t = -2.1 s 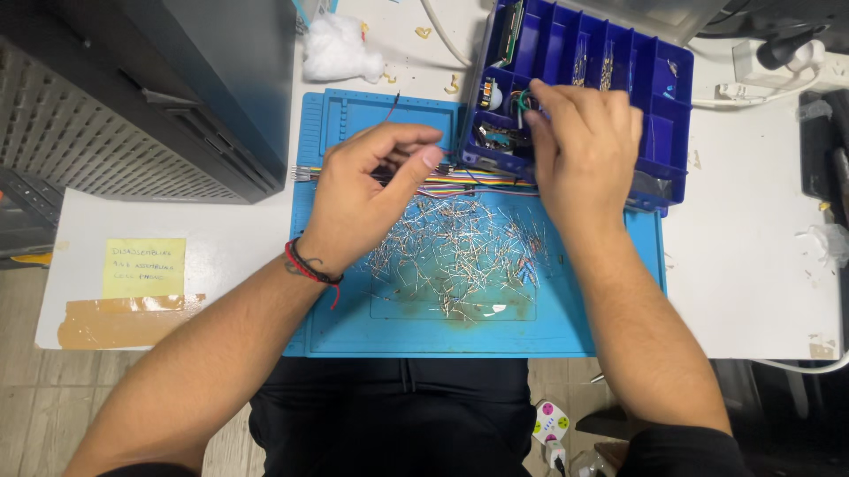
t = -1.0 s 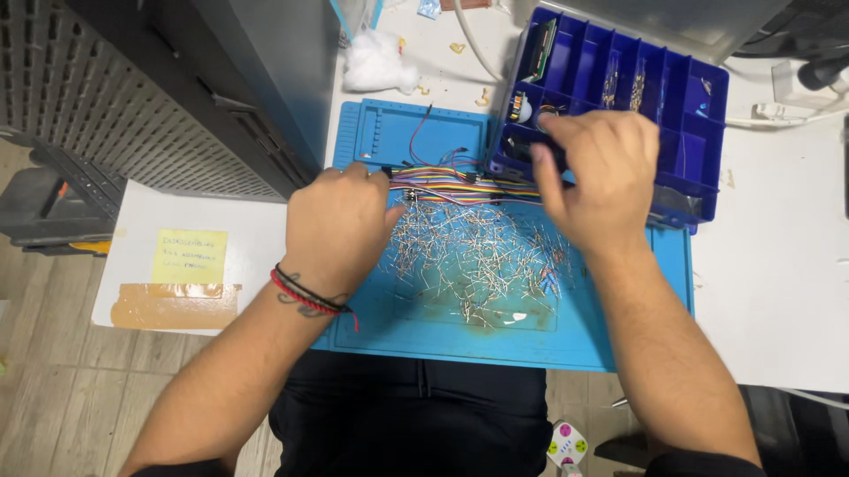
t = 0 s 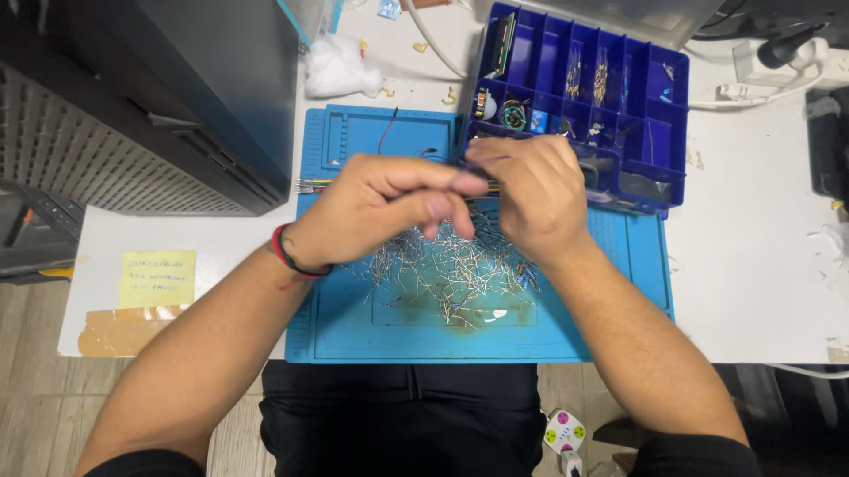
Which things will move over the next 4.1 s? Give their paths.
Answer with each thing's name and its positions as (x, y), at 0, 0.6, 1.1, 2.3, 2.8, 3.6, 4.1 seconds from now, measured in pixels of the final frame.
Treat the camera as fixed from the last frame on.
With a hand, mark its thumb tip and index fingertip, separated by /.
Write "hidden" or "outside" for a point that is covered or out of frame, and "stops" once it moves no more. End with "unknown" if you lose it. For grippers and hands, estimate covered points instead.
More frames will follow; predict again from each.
purple jumper wire: (459, 172) (403, 128) (469, 201) (460, 189) (462, 184) stops
left hand: (452, 205)/(483, 187) (406, 134)/(420, 104) (456, 210)/(472, 219) (453, 202)/(465, 187) (444, 183)/(459, 178) (441, 178)/(453, 171) (444, 178)/(461, 169)
right hand: (497, 160)/(472, 163) (456, 214)/(441, 207) (509, 175)/(504, 170) (455, 189)/(459, 183) (489, 170)/(471, 173) (455, 197)/(469, 154) (469, 173)/(469, 170)

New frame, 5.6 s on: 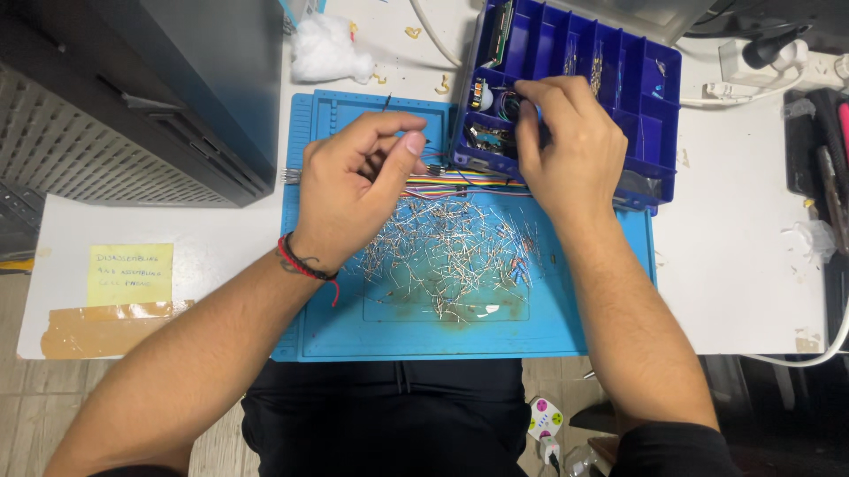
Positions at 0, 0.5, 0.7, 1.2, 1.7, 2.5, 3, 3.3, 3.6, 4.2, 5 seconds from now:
red, white and purple ribbon cable: (438, 188) (438, 188) (438, 188) (438, 188) (404, 187) (402, 179) (382, 184) (375, 197) stops
multicolored ribbon cable with black connectors: (475, 187) (475, 187) (475, 187) (475, 187) (475, 187) hidden hidden (386, 194) (386, 195) (382, 213) (391, 223)
left hand: (415, 141)/(423, 127) (387, 119)/(393, 105) (374, 105)/(379, 81) (325, 191)/(336, 200) (337, 175)/(350, 176) (373, 186)/(373, 181) (350, 188)/(367, 188) (345, 191)/(349, 193) (364, 229)/(356, 208) (350, 227)/(354, 199) (359, 235)/(353, 235)
right hand: (532, 104)/(519, 88) (499, 123)/(503, 99) (492, 130)/(503, 98) (491, 130)/(509, 97) (449, 200)/(450, 195) (392, 250)/(389, 210) (387, 279)/(387, 220) (391, 264)/(401, 206) (391, 272)/(392, 200) (411, 214)/(404, 203) (394, 217)/(411, 205)

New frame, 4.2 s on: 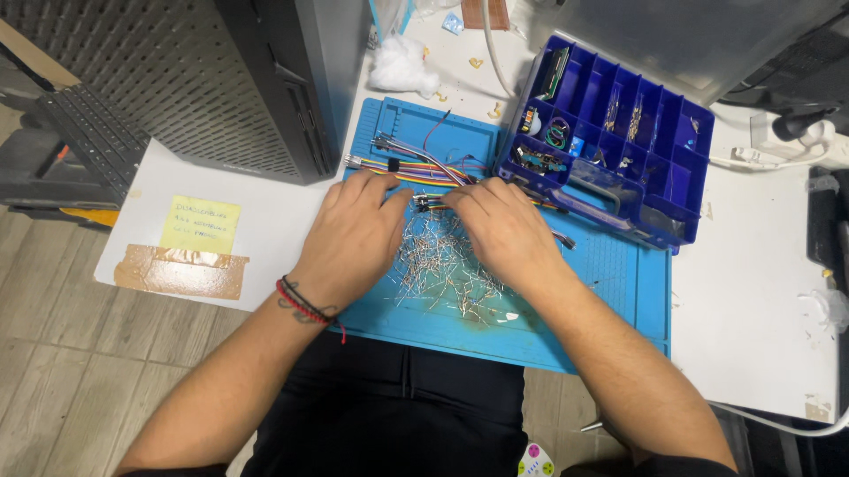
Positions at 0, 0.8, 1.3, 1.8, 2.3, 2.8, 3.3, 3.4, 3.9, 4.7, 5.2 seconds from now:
multicolored ribbon cable with black connectors: (438, 203) (443, 214) (465, 204) (472, 181) (480, 181) (457, 175) (465, 179) stops
left hand: (401, 215)/(408, 191) (405, 226)/(400, 225) (418, 204)/(423, 208) (451, 215)/(439, 201) (429, 212)/(431, 217) (452, 260)/(429, 207) (424, 268)/(397, 206) (439, 265)/(411, 198) (412, 192)/(404, 190) (386, 195)/(385, 199) (380, 195)/(381, 201)
right hand: (456, 214)/(451, 203) (442, 213)/(458, 205) (470, 207)/(463, 199) (480, 187)/(473, 180) (487, 185)/(479, 178) (472, 187)/(462, 177) (435, 253)/(431, 216) (440, 244)/(440, 209) (456, 216)/(452, 209) (462, 214)/(457, 209) (464, 214)/(459, 207)

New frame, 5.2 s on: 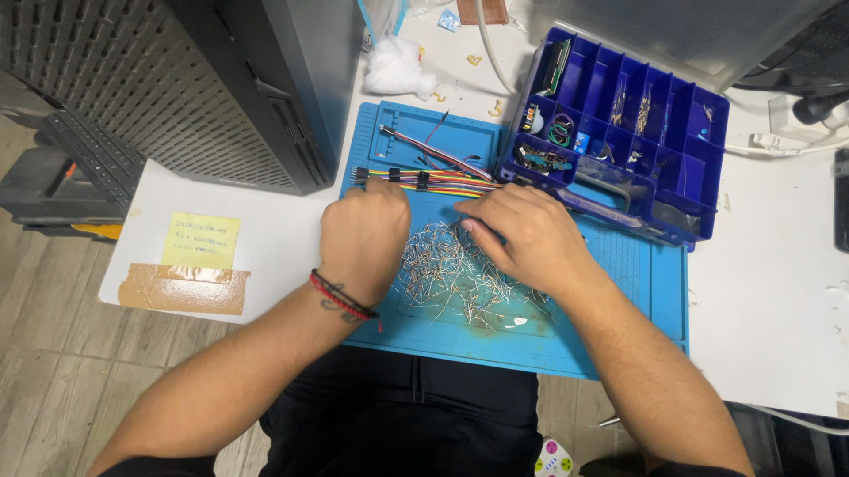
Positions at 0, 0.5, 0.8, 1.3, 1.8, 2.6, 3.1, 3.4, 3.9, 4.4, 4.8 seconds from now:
pile of loose resistors: (451, 268) (451, 268) (451, 268) (469, 268) (499, 258) (484, 251) (484, 247) (483, 249) (481, 261) stops
left hand: (379, 202)/(380, 207) (418, 253)/(408, 233) (416, 253)/(375, 216) (464, 315)/(444, 233) (480, 349)/(474, 251) (444, 351)/(431, 260) (445, 344)/(448, 258) (455, 324)/(440, 265) (514, 217)/(516, 202) (497, 208)/(499, 203) (503, 211)/(509, 211)
right hand: (464, 219)/(460, 212) (453, 234)/(452, 233) (469, 212)/(463, 208) (477, 204)/(471, 198) (542, 175)/(533, 170) (464, 334)/(465, 330) (487, 317)/(481, 316) (490, 317)/(482, 318) (523, 211)/(527, 213) (507, 212)/(507, 207) (508, 215)/(509, 214)

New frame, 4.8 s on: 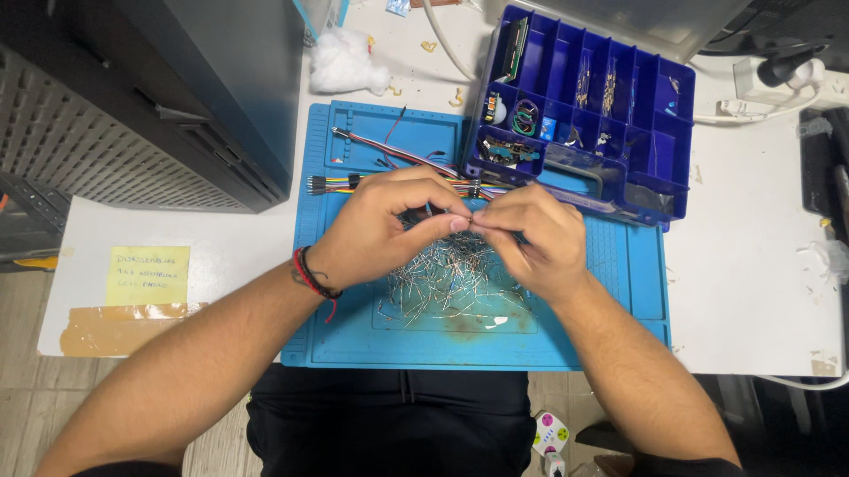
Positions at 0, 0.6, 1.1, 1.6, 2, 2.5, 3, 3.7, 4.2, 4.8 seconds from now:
small blue component with wire leads: (471, 220) (474, 219) (469, 217) (471, 215) (472, 216) (469, 218) (466, 221) (665, 61) hidden hidden
left hand: (466, 220)/(472, 219) (464, 220)/(471, 216) (457, 216)/(463, 208) (457, 215)/(460, 208) (457, 214)/(458, 209) (459, 217)/(458, 212) (459, 221)/(457, 216) (457, 217)/(440, 212) (460, 240)/(451, 227) (469, 290)/(472, 237)
right hand: (472, 221)/(474, 220) (475, 219)/(476, 220) (475, 210)/(470, 213) (482, 210)/(480, 210) (483, 209)/(479, 214) (475, 213)/(473, 217) (472, 217)/(471, 218) (659, 69)/(671, 48) (643, 116)/(656, 98) (548, 281)/(554, 268)

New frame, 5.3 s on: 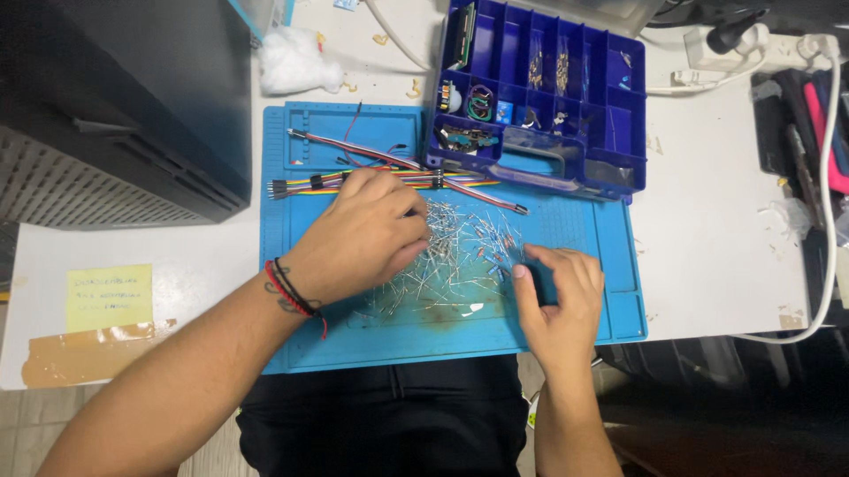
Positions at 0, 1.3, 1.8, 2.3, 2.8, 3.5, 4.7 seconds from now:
left hand: (422, 244)/(415, 236) (424, 229)/(415, 211) (421, 215)/(424, 211) (427, 211)/(434, 208) (424, 209)/(434, 210) (418, 204)/(425, 204) (423, 209)/(427, 211)
right hand: (519, 265)/(525, 251) (431, 218)/(430, 215) (437, 209)/(438, 206) (441, 210)/(446, 207) (440, 216)/(443, 213) (442, 212)/(452, 215) (440, 214)/(449, 218)

